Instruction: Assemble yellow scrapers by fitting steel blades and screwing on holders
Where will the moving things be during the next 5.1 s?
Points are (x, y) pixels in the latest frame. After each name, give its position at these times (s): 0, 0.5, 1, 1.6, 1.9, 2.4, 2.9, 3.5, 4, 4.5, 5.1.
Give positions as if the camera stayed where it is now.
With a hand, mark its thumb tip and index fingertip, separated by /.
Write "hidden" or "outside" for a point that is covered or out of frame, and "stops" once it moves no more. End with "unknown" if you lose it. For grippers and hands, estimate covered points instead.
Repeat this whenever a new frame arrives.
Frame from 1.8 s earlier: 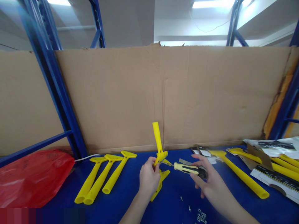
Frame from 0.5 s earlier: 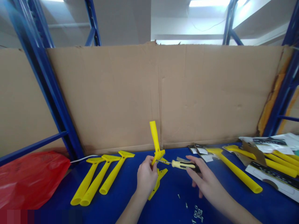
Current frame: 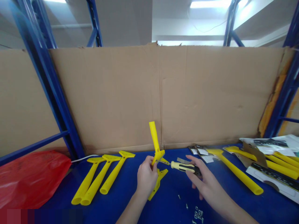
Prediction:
yellow scraper with fitted blade: (156, 144) (156, 143) (160, 144) (160, 145) (156, 143) (159, 144) (154, 142) (151, 139) (182, 157) (194, 181) (196, 180)
cream and black screwdriver: (184, 167) (183, 169) (185, 171) (184, 171) (182, 172) (183, 170) (182, 172) (179, 177) (188, 171) stops
left hand: (155, 162)/(157, 163) (155, 162)/(157, 162) (156, 163)/(158, 162) (155, 162)/(157, 163) (155, 161)/(156, 162) (155, 162)/(157, 163) (154, 160)/(156, 162) (152, 157)/(154, 157) (156, 160)/(160, 160) (168, 166)/(170, 160) (195, 207)/(200, 206)
right hand: (188, 167)/(185, 157) (187, 167)/(183, 161) (189, 163)/(186, 169) (187, 167)/(184, 171) (185, 171)/(183, 165) (186, 171)/(183, 169) (185, 176)/(182, 169) (181, 178)/(177, 171) (189, 165)/(187, 165) (183, 169)/(181, 168) (185, 165)/(186, 166)

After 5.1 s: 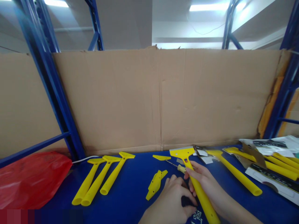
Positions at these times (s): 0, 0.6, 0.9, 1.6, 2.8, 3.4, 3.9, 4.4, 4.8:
yellow scraper with fitted blade: (195, 181) (195, 181) (189, 181) (183, 184) (190, 177) (157, 150) (165, 153) stops
small silver screw: (178, 198) (178, 198) (178, 198) (178, 198) (178, 198) (178, 197) (179, 172) stops
left hand: (194, 208)/(199, 206) (181, 181)/(183, 182) (170, 161)/(171, 163) (173, 165)/(169, 161) (164, 169)/(174, 159) (172, 163)/(170, 161) (183, 170)/(180, 168) (182, 175)/(181, 169) (180, 175)/(181, 170)
right hand: (184, 166)/(185, 167) (182, 168)/(183, 168) (178, 177)/(176, 172) (177, 188)/(171, 179) (183, 166)/(178, 186) (179, 194)/(179, 199) (178, 170)/(177, 175) (180, 170)/(181, 177) (181, 170)/(180, 178)

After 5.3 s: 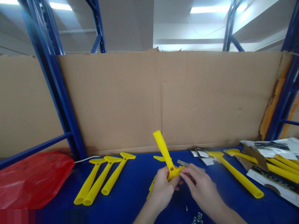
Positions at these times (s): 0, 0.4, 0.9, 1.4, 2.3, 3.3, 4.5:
yellow scraper with fitted blade: (166, 154) (167, 155) (168, 155) (162, 156) (143, 154) (144, 153) (145, 151)
cream and black screwdriver: (189, 173) (189, 173) (189, 173) (189, 173) (189, 162) (187, 167) (183, 169)
left hand: (180, 176)/(180, 170) (180, 177)/(181, 172) (180, 177)/(182, 171) (182, 176)/(179, 172) (161, 161)/(157, 159) (160, 163)/(159, 161) (156, 163)/(156, 160)
right hand: (183, 171)/(182, 178) (185, 171)/(182, 177) (182, 169)/(184, 168) (181, 170)/(183, 170) (193, 162)/(190, 160) (191, 170)/(184, 165) (188, 173)/(186, 163)

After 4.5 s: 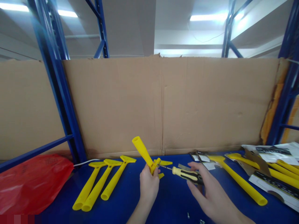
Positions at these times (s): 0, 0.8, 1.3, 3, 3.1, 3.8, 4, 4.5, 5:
right hand: (190, 178)/(187, 168) (192, 170)/(189, 168) (192, 168)/(190, 165) unknown

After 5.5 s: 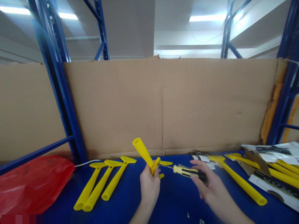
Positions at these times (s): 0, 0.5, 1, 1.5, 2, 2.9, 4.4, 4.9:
yellow scraper with fitted blade: (146, 156) (146, 156) (146, 155) (145, 155) (145, 154) (148, 153) (143, 153) (166, 153)
cream and black screwdriver: (185, 172) (186, 172) (187, 171) (186, 173) (186, 175) (185, 176) (188, 180) (188, 183)
left hand: (157, 166)/(157, 163) (158, 167)/(157, 163) (158, 167)/(157, 162) (157, 166)/(156, 162) (157, 166)/(156, 163) (156, 165)/(156, 161) (155, 162)/(154, 160) (162, 165)/(163, 165)
right hand: (191, 171)/(189, 163) (191, 170)/(189, 163) (192, 171)/(191, 165) (189, 175)/(188, 168) (189, 169)/(189, 177) (187, 175)/(187, 177) (190, 181)/(186, 181) (191, 183)/(187, 178)

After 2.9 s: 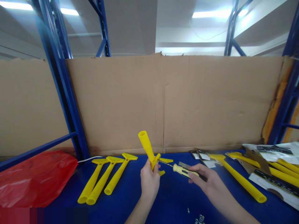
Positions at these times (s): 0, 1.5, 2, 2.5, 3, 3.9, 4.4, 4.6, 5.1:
yellow scraper with fitted blade: (149, 150) (144, 150) (167, 150) (176, 148) (182, 178) (229, 165) (230, 170) (231, 171) (234, 177)
cream and black screwdriver: (185, 172) (188, 177) (188, 180) stops
yellow scraper handle: (119, 174) (119, 174) (119, 174) (119, 174) (119, 174) (119, 174) (128, 166) (131, 166) (139, 161)
left hand: (157, 162)/(157, 158) (156, 159)/(155, 157) (163, 162)/(164, 162) (167, 158)/(166, 158) (168, 155)/(170, 164) (125, 167)/(127, 163) (131, 164)/(134, 154) (134, 164)/(137, 153) (140, 158)/(141, 150)
right hand: (187, 171)/(187, 173) (190, 178)/(186, 178) (191, 180)/(187, 175) (197, 166)/(200, 166) (184, 185)/(180, 166) (233, 167)/(228, 166) (213, 161)/(210, 159) (204, 166)/(202, 166) (203, 179)/(202, 181)

